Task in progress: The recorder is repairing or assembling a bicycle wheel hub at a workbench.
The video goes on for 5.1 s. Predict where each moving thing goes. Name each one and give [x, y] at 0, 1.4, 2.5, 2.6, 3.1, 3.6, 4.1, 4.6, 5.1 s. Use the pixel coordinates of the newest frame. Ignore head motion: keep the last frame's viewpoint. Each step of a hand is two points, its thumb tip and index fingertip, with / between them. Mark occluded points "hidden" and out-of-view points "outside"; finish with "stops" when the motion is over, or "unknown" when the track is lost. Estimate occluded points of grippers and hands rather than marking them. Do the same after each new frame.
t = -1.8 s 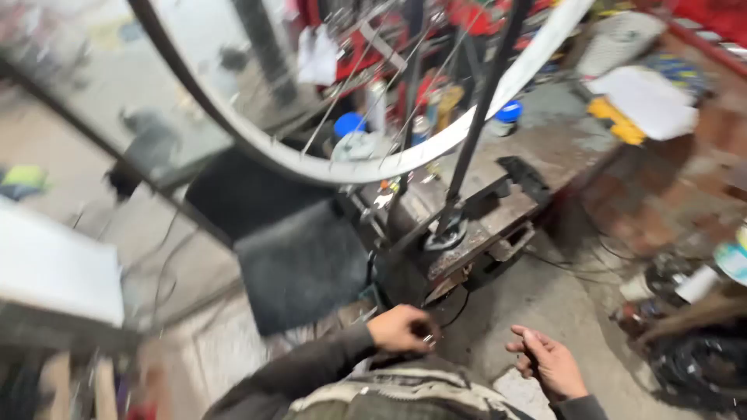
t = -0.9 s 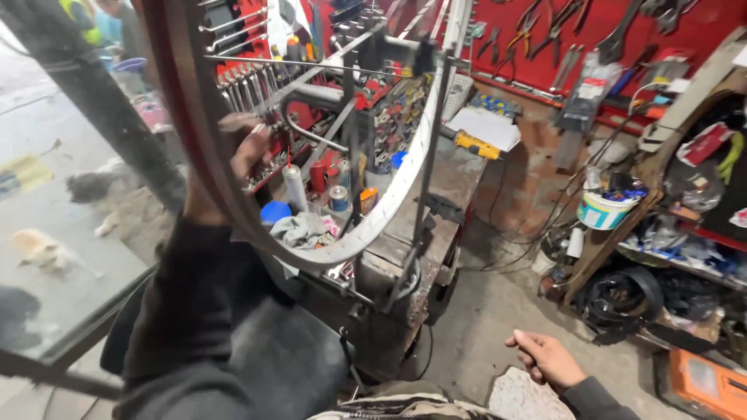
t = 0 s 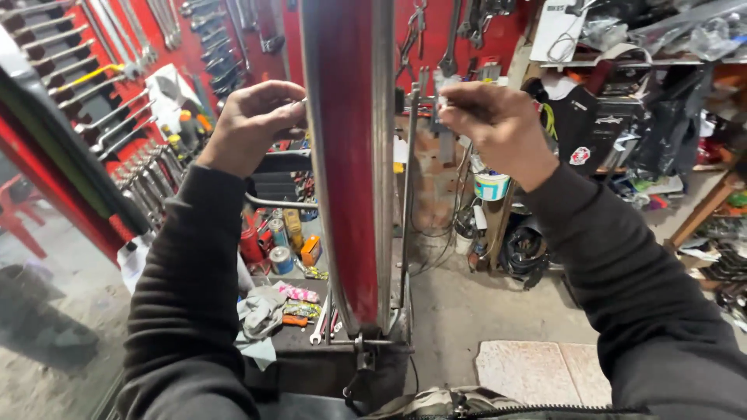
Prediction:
blue-lidded jar with white price label: [328, 201] [328, 201] [328, 201] [328, 201] [328, 201] [328, 201] [328, 201] [330, 216] [330, 229]
silver axle nut: [303, 102] [287, 99] [225, 190] [270, 289] [524, 306] [450, 252] [396, 213] [358, 241] [357, 246]
left hand: [294, 106]/[305, 96] [285, 105]/[291, 98] [237, 203]/[237, 205] [270, 293]/[268, 290] [528, 314]/[520, 308] [503, 257]/[494, 254] [403, 213]/[396, 212] [361, 237]/[355, 245] [358, 242]/[355, 249]
right hand: [449, 112]/[446, 90] [446, 98]/[451, 122] [533, 134]/[522, 143] [522, 168]/[512, 173] [513, 313]/[507, 329] [497, 264]/[498, 280] [396, 191]/[391, 201] [336, 204]/[333, 218] [334, 201]/[333, 209]

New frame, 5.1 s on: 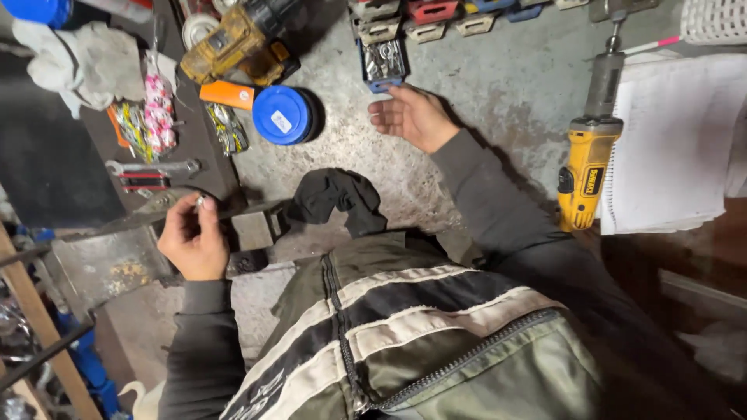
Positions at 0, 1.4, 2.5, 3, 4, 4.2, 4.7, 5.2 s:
small blue parts drawer: [383, 64] [381, 63] [373, 46] hidden hidden hidden hidden hidden
small beige drawer of bearings: [427, 30] [427, 30] hidden [391, 68] [390, 71] [390, 71] [390, 71] [394, 64]
right hand: [393, 88]/[380, 89] [398, 92]/[397, 76] [400, 35]/[387, 43] [404, 95]/[397, 104] [388, 67]/[399, 52] [416, 51]/[423, 54] [420, 78]/[427, 67] [406, 98]/[400, 111]

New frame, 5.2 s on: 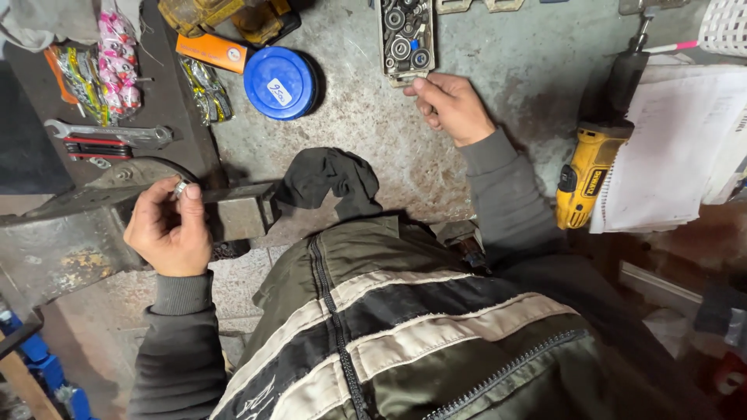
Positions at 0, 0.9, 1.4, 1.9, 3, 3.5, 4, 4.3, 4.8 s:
small beige drawer of bearings: [409, 41] [457, 4] hidden hidden hidden hidden hidden hidden hidden
silver axle nut: [181, 188] [178, 178] hidden hidden outside outside outside outside outside
left hand: [190, 186]/[176, 182] [190, 182]/[179, 171] [313, 290]/[314, 280] outside outside outside outside outside outside
right hand: [417, 82]/[407, 95] [418, 143]/[410, 129] [400, 360]/[400, 352] outside outside outside outside outside outside

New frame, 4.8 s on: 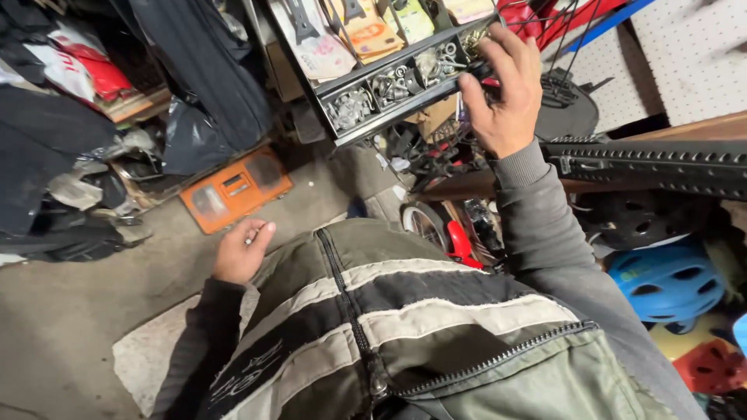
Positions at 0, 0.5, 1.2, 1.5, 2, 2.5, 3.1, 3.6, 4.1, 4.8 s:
black cash drawer with compartments: [397, 64] [345, 58] [345, 58] hidden hidden hidden hidden hidden hidden hidden
silver axle nut: [251, 237] [250, 246] hidden hidden hidden hidden outside outside hidden hidden
small dark metal axle nut: hidden hidden [398, 86] hidden hidden hidden outside hidden hidden hidden
left hand: [271, 228]/[263, 228] [269, 236]/[262, 233] [241, 282]/[232, 285] [284, 303]/[284, 310] outside outside outside outside outside unknown
right hand: [463, 76]/[482, 41] [404, 81]/[409, 68] [384, 94]/[387, 86] unknown

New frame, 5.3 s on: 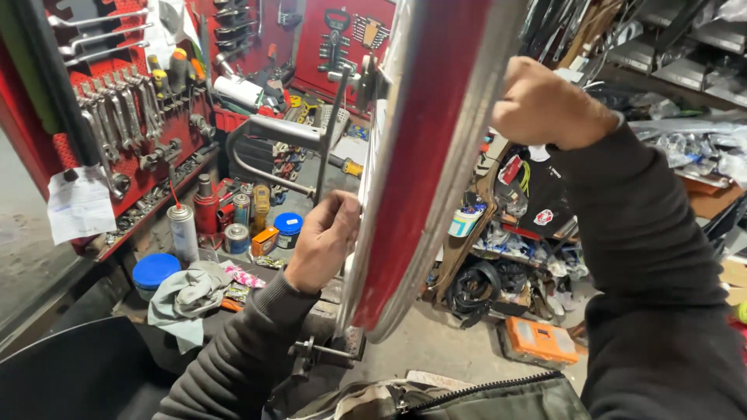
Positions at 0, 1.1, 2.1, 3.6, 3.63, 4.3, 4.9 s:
bicycle wheel with red rim tape: [420, 146] [407, 112] [431, 114] [440, 173] stops
left hand: [348, 203]/[359, 210] [315, 64]/[321, 60] [346, 44]/[349, 56] [287, 342]/[294, 347] [290, 357]/[294, 363] [372, 412]/[364, 388] outside
right hand: [472, 108]/[465, 102] [436, 18]/[436, 56] [446, 16]/[441, 44] [428, 180]/[434, 148] [436, 202]/[442, 173] outside/[378, 409] [423, 268]/[430, 254]

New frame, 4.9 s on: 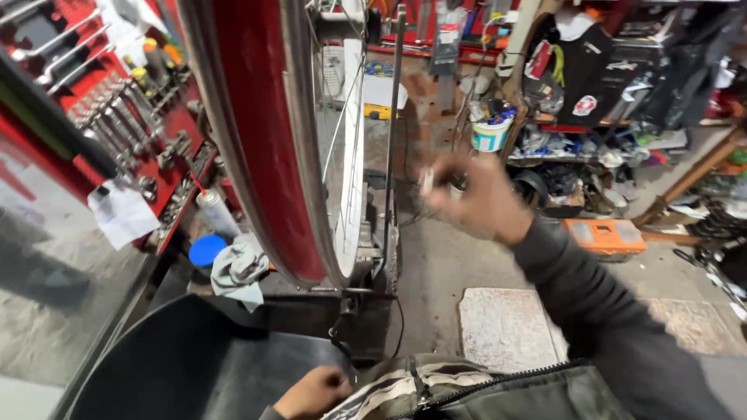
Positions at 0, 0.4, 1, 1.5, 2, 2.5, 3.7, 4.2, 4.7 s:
left hand: [351, 386]/[349, 387] [322, 409]/[328, 408] [283, 344]/[293, 341] [212, 117]/[210, 112] [267, 37]/[265, 15] [262, 28]/[270, 23] [260, 23]/[269, 28] unknown
right hand: [427, 196]/[430, 180] [455, 53]/[456, 50] [463, 61]/[457, 58] [439, 20]/[427, 35] [428, 5]/[433, 47] [433, 4]/[435, 29] [433, 15]/[434, 34] [405, 38]/[404, 72] [328, 205]/[338, 221]

